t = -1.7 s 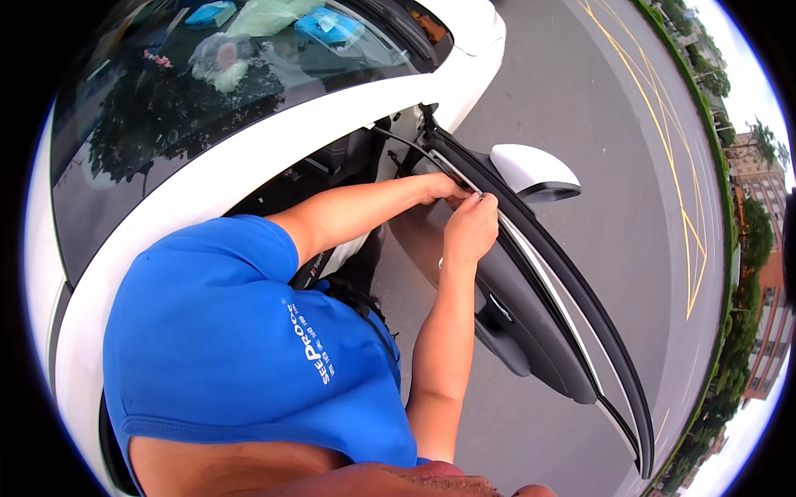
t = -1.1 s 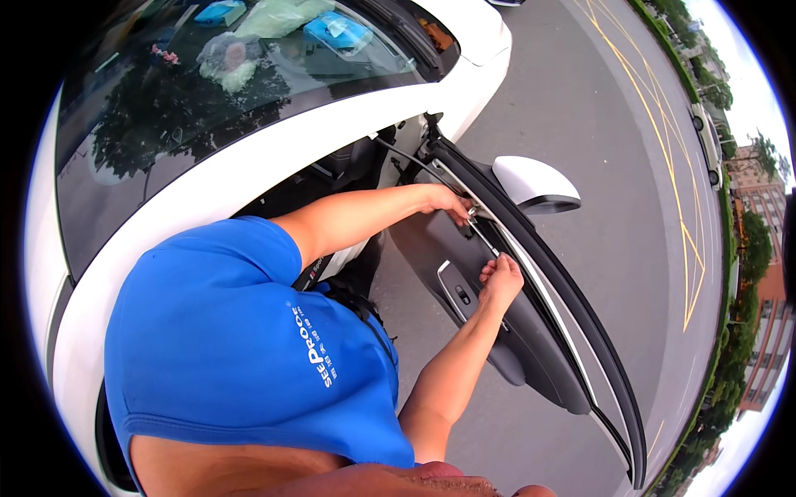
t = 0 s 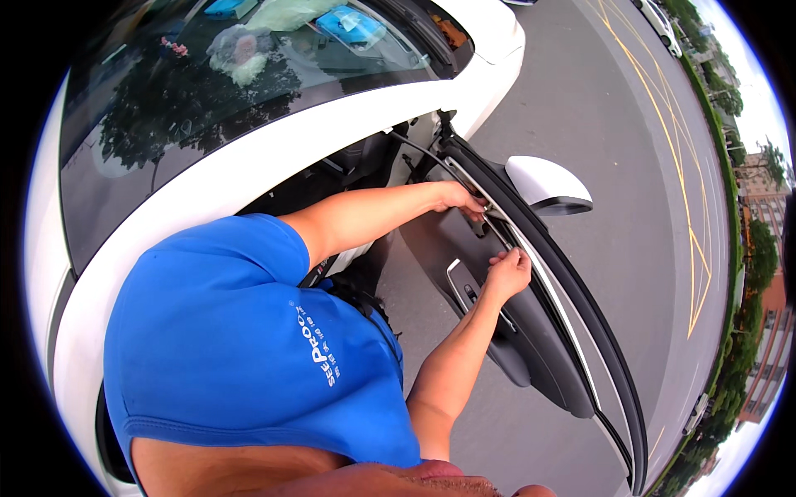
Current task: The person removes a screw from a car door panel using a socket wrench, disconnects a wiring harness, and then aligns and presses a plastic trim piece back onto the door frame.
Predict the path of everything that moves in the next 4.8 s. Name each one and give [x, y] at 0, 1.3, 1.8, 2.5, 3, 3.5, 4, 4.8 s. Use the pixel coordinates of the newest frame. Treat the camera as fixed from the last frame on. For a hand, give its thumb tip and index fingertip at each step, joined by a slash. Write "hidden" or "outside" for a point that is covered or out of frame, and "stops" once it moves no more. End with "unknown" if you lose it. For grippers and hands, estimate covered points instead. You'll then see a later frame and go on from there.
silver L-shaped socket wrench: [496, 232] [480, 201] [468, 193] [453, 167] [455, 167] [494, 216] [500, 229] [493, 237]
right hand: [514, 248]/[511, 247] [473, 198]/[483, 202] [462, 195]/[470, 201] [445, 178]/[451, 178] [448, 176]/[457, 178] [494, 216]/[499, 216] [516, 235]/[519, 232] [511, 253]/[506, 252]

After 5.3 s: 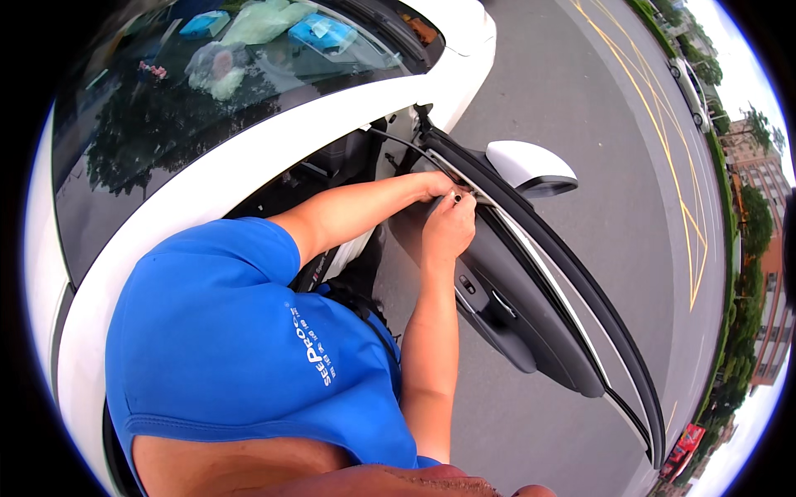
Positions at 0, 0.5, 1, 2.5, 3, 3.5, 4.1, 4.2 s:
silver L-shaped socket wrench: [459, 195] [459, 167] [458, 178] hidden hidden [484, 203] stops
left hand: [468, 193]/[472, 193] [465, 197]/[468, 199] [465, 202]/[466, 209] [454, 199]/[460, 196] [462, 202]/[469, 198] [464, 205]/[477, 195] [457, 200]/[466, 190] [461, 198]/[470, 190]
right hand: [449, 193]/[462, 193] [454, 165]/[464, 175] [453, 180]/[462, 189] [431, 156]/[437, 158] [451, 174]/[459, 180] [485, 203]/[491, 202] [490, 213]/[492, 211] [497, 213]/[500, 211]

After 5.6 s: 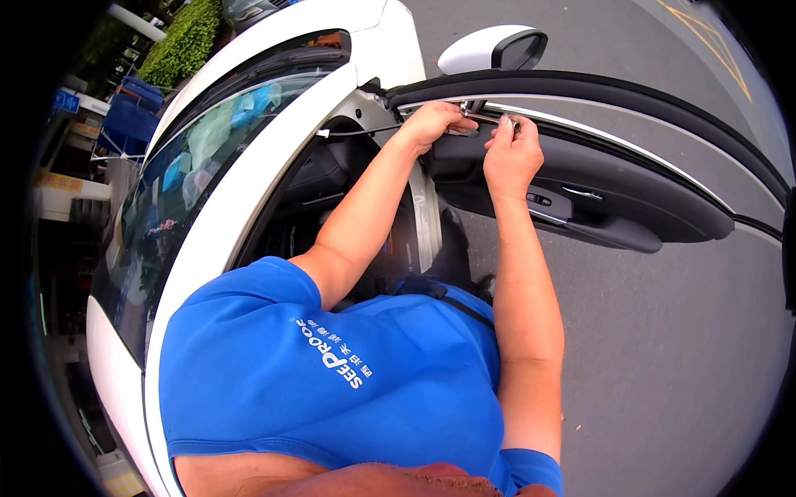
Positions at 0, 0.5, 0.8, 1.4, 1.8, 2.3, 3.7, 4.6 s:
silver L-shaped socket wrench: [488, 119] [502, 119] [497, 127] [485, 120] [483, 107] [500, 126] [496, 108] [496, 134]
right hand: [504, 117]/[507, 118] [532, 118]/[526, 121] [525, 132]/[518, 137] [484, 117]/[492, 120] [496, 95]/[499, 102] [531, 128]/[522, 136] [512, 101]/[512, 107] [523, 141]/[514, 142]

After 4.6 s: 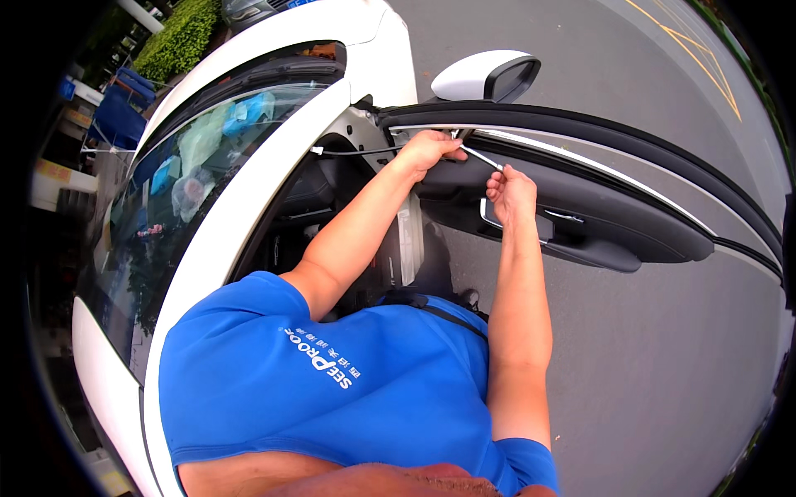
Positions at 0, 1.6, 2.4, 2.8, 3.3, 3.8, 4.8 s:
silver L-shaped socket wrench: [483, 158] [473, 141] [486, 146] [481, 166] [473, 145] [457, 140] [477, 143]
left hand: [461, 140]/[464, 147] [458, 139]/[468, 134] [460, 139]/[465, 132] [460, 145]/[462, 138] [459, 139]/[467, 133] [464, 147]/[470, 130] [464, 138]/[475, 139]
right hand: [508, 165]/[500, 166] [482, 138]/[481, 140] [519, 144]/[508, 148] [513, 168]/[501, 172] [480, 143]/[480, 141] [457, 140]/[464, 137] [484, 145]/[491, 145]

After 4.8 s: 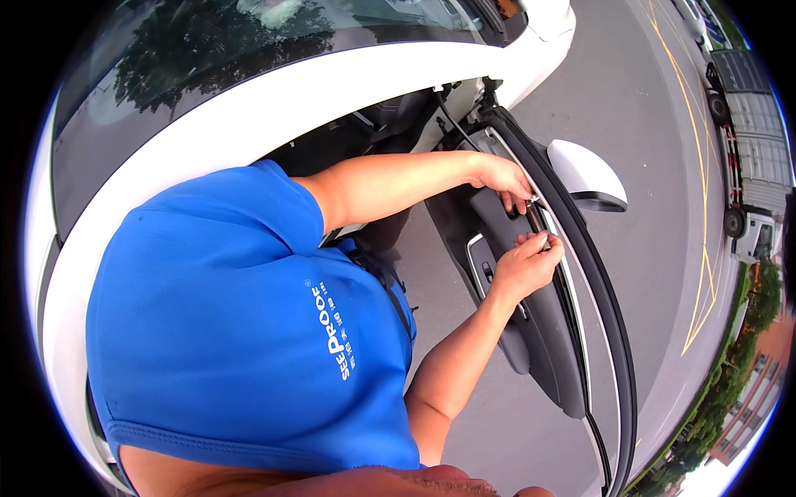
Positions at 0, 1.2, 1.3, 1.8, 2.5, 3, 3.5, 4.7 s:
right hand: [544, 233]/[545, 235] [539, 223]/[548, 224] [539, 233]/[549, 233] [547, 225]/[557, 225] [548, 245]/[552, 245] [545, 250]/[547, 249] [540, 242]/[541, 245] [549, 229]/[551, 233]

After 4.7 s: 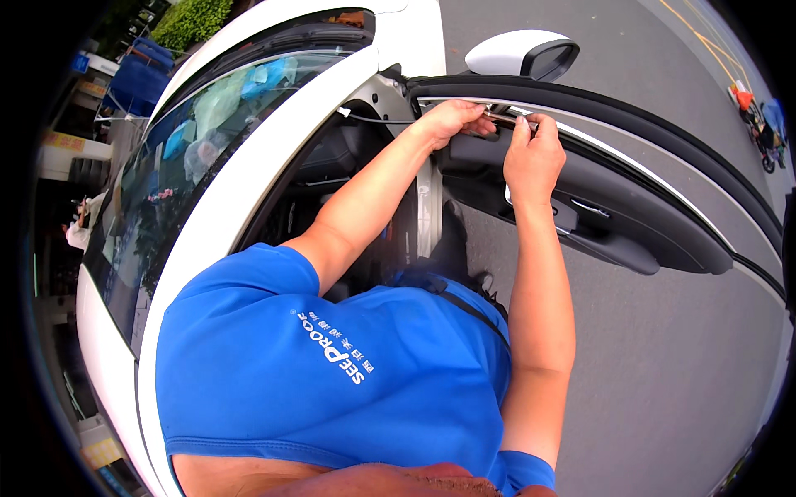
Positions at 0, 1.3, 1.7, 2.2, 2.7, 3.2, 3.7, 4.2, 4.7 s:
silver L-shaped socket wrench: [506, 118] [509, 121] [509, 117] [517, 135] [512, 125] [511, 117] [520, 129] [514, 132] [503, 114]
left hand: [484, 106]/[494, 117] [485, 109]/[494, 121] [489, 113]/[496, 121] [493, 118]/[493, 129] [488, 113]/[494, 124] [490, 116]/[496, 121] [492, 116]/[498, 117] [488, 114]/[494, 124] [483, 108]/[493, 119]
right hand: [521, 117]/[528, 120] [518, 122]/[522, 125] [527, 112]/[530, 117] [545, 141]/[539, 147] [527, 128]/[525, 129] [525, 116]/[524, 120] [548, 138]/[540, 142] [543, 142]/[536, 146] [514, 111]/[517, 111]

